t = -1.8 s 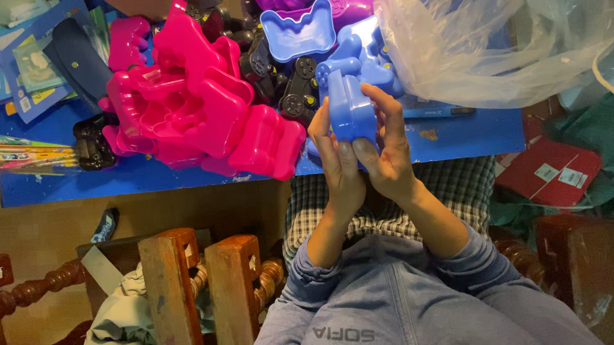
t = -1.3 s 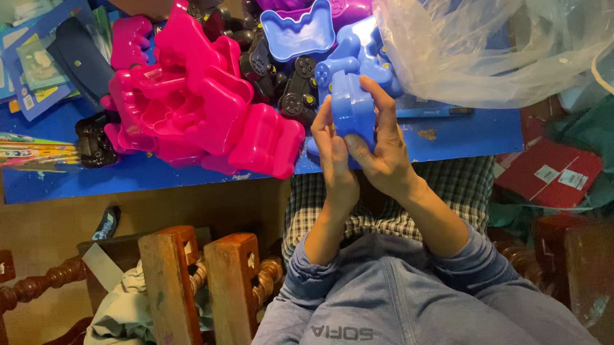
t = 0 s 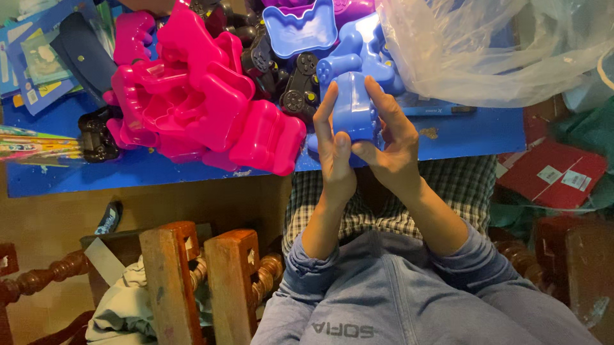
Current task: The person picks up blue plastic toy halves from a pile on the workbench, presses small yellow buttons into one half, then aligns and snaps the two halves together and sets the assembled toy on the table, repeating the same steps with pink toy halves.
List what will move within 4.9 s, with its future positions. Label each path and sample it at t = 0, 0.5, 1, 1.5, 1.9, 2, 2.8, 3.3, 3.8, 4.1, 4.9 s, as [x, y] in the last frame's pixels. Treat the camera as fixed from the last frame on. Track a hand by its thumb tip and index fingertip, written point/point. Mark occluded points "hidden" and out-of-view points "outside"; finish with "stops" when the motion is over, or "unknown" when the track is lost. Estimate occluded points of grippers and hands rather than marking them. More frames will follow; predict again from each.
assembled blue toy controller: [354, 111] [352, 112] [318, 111] [346, 105] [349, 105] [348, 104] [339, 110] [488, 23] [439, 21] stops
blue controller top half with yellow buttons: [316, 146] [316, 146] [316, 146] [316, 146] [316, 146] [316, 146] [316, 146] [316, 146] [316, 146] [345, 112] [320, 114]
left hand: [340, 134]/[331, 88] [341, 141]/[328, 94] [346, 130]/[297, 87] [334, 125]/[290, 84] [334, 123]/[307, 88] [331, 122]/[305, 87] [306, 120]/[317, 96] [362, 128]/[342, 93] [349, 129]/[332, 91] [360, 141]/[340, 94] [304, 114]/[323, 96]
right hand: [350, 147]/[372, 82] [357, 140]/[362, 85] [358, 136]/[352, 81] [368, 118]/[380, 79] [368, 115]/[382, 81] [367, 113]/[380, 80] [358, 127]/[374, 79] [474, 54]/[523, 30] [421, 64]/[440, 53] [385, 92]/[395, 92] [348, 120]/[354, 103]

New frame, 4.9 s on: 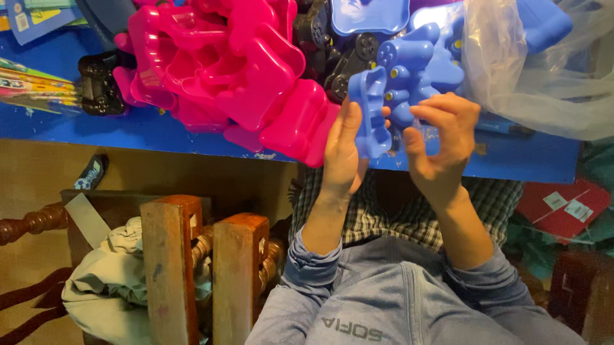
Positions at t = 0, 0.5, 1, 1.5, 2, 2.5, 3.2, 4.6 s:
blue controller top half with yellow buttons: [370, 113] [374, 116] [379, 116] [379, 124] [404, 158] [397, 165] [496, 115] [517, 80]
blue controller bottom half: [369, 13] [369, 13] [369, 13] [369, 13] [369, 13] [369, 13] [373, 9] [390, 88]
left hand: [348, 107]/[369, 90] [346, 114]/[366, 98] [331, 112]/[369, 101] [331, 114]/[369, 106] [338, 118]/[349, 96] [339, 114]/[349, 99] [375, 34]/[371, 19] [352, 87]/[360, 64]
right hand: [403, 127]/[415, 109] [427, 116]/[437, 100] [408, 130]/[421, 106] [422, 122]/[442, 96] [412, 147]/[412, 136] [413, 163]/[400, 153] [494, 131]/[507, 104] [476, 113]/[503, 65]

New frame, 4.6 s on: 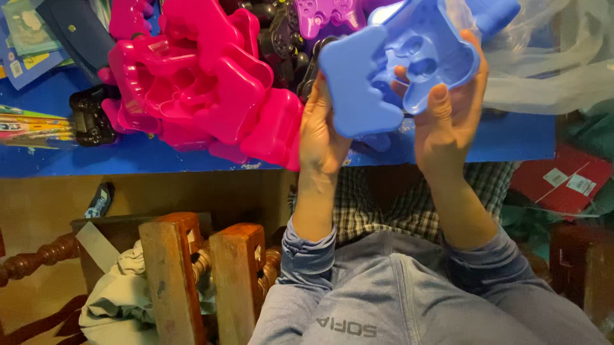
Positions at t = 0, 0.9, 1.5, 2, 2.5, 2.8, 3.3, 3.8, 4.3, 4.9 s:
blue controller top half with yellow buttons: [429, 53] [399, 68] [426, 65] [447, 62] [375, 94] [369, 101] [373, 128] [408, 123] [376, 103] [381, 106]
blue controller bottom half: [359, 81] [339, 119] [330, 112] [330, 111] [334, 113] [335, 115] [344, 126] [345, 114] [349, 104] [358, 108]
left hand: [324, 85]/[329, 62] [321, 105]/[328, 70] [291, 102]/[336, 71] [292, 100]/[338, 71] [327, 106]/[344, 75] [338, 111]/[355, 90] [354, 123]/[361, 81] [341, 116]/[326, 63] [371, 137]/[333, 73] [380, 144]/[337, 77]
right hand: [436, 94]/[460, 44] [443, 99]/[437, 60] [469, 103]/[466, 59] [480, 108]/[483, 59] [379, 147]/[383, 99] [382, 151]/[387, 101] [398, 131]/[363, 107] [385, 136]/[412, 83] [373, 138]/[386, 101] [374, 141]/[386, 97]

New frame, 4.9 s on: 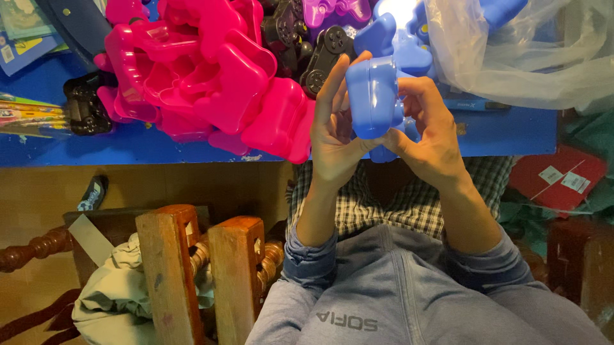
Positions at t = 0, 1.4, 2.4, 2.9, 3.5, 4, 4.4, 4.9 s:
blue controller top half with yellow buttons: [386, 98] [382, 109] [413, 132] [412, 130] [350, 105] [368, 109] [372, 111] [384, 118]
blue controller bottom half: [363, 99] [379, 91] [411, 112] [410, 110] [362, 87] [379, 92] [378, 89] [380, 97]
left hand: [384, 136]/[341, 67] [372, 118]/[344, 66] [404, 145]/[383, 111] [403, 143]/[380, 113] [305, 100]/[331, 76] [318, 101]/[342, 77] [320, 107]/[330, 77] [350, 104]/[337, 71]
right hand: [377, 133]/[390, 89] [380, 120]/[389, 98] [454, 111]/[443, 96] [451, 106]/[441, 94] [470, 135]/[453, 71] [409, 141]/[409, 79] [399, 122]/[414, 80] [381, 135]/[411, 66]

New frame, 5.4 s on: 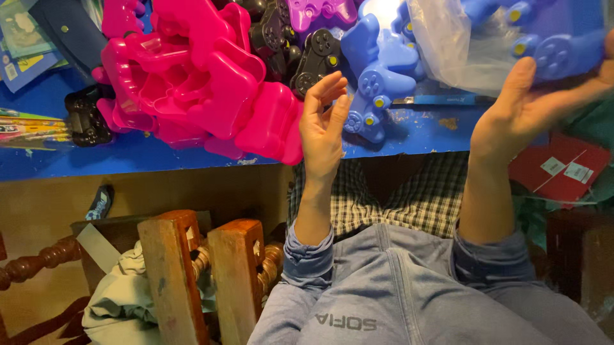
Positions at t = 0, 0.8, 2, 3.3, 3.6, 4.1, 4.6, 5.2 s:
blue controller top half with yellow buttons: [556, 40] [494, 35] stops
blue controller bottom half: [566, 46] [499, 26] stops
blue controller top half with yellow buttons: [372, 102] [344, 86] [322, 98] [340, 105] [346, 101] [359, 100] [364, 97] [386, 95]
blue controller bottom half: [362, 43] [362, 43] [355, 82] [402, 107] [393, 95] [384, 97] [388, 91] [390, 100]
left hand: [347, 99]/[339, 76] [364, 106]/[319, 67] [333, 109]/[318, 78] [332, 112]/[338, 76] [353, 111]/[330, 64] [369, 119]/[338, 70] [375, 120]/[338, 68] [339, 135]/[306, 86]
right hand: [516, 71]/[595, 54] [397, 82]/[403, 60] [401, 91]/[399, 73] [391, 127]/[411, 72] [392, 116]/[395, 82] [385, 116]/[384, 79] [388, 117]/[381, 86] [406, 100]/[352, 89]

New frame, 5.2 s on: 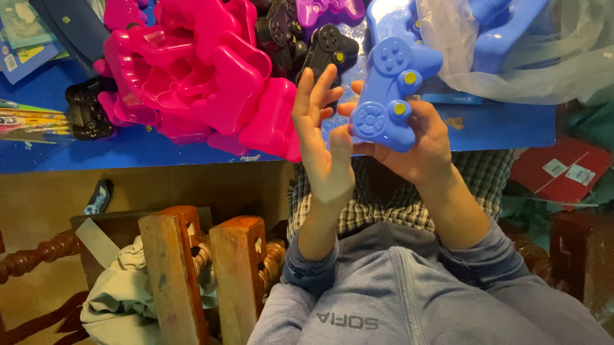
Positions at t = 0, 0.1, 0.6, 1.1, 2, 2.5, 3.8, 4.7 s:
blue controller top half with yellow buttons: [393, 93] [395, 93] [390, 102] [393, 125] [384, 92] [419, 80] [477, 88] [383, 93]
blue controller bottom half: [397, 99] [399, 99] [365, 105] [409, 116] [335, 96] [337, 100] [335, 85] [351, 93]
left hand: [347, 133]/[313, 82] [343, 121]/[319, 79] [344, 106]/[348, 72] [390, 131]/[365, 74] [324, 106]/[337, 76] [297, 101]/[343, 75] [355, 111]/[325, 81] [351, 107]/[336, 74]
right hand: [414, 98]/[358, 87] [417, 95]/[358, 83] [399, 107]/[372, 101] [395, 121]/[391, 88] [391, 114]/[379, 84] [465, 78]/[398, 83] [466, 117]/[459, 70] [380, 122]/[400, 67]

